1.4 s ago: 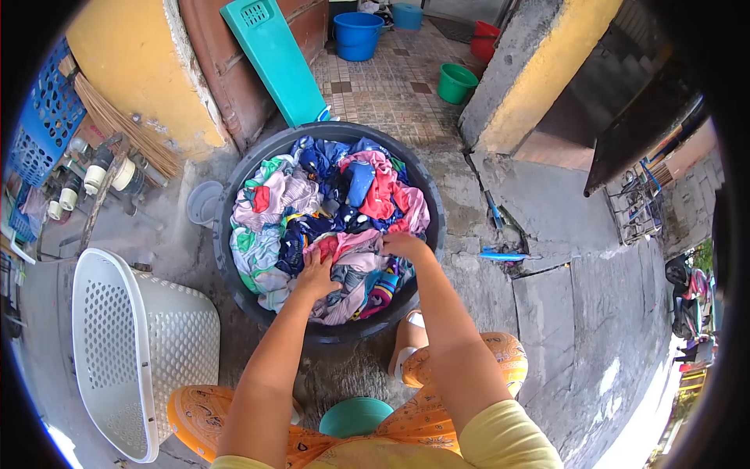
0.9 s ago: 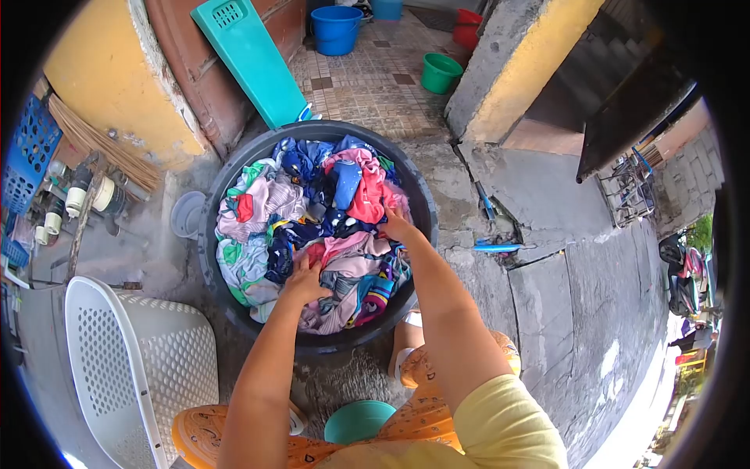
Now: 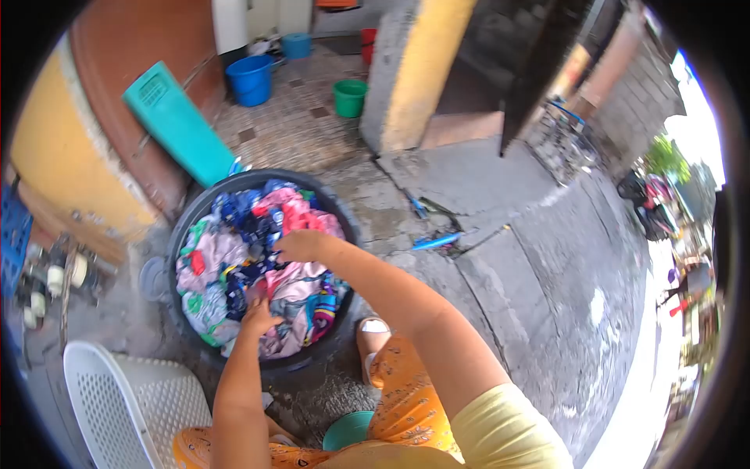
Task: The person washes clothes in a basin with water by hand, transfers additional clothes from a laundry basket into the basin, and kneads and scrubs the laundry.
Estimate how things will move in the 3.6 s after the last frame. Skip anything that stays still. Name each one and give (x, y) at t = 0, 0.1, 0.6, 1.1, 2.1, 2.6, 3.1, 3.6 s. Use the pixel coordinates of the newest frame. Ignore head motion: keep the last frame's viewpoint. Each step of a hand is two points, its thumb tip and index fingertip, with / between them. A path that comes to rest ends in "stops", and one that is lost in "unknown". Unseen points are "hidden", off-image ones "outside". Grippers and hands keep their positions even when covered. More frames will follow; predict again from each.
white plastic laundry basket: (131, 405) (131, 405) (131, 405) (131, 405) (131, 405) (131, 405) (131, 405) (134, 428)
left hand: (281, 322)/(263, 296) (280, 323)/(264, 295) (276, 312)/(274, 299) (269, 312)/(265, 302) unknown
right hand: (279, 263)/(278, 253) (293, 262)/(288, 250) (417, 251)/(416, 246) (420, 250)/(419, 243) unknown

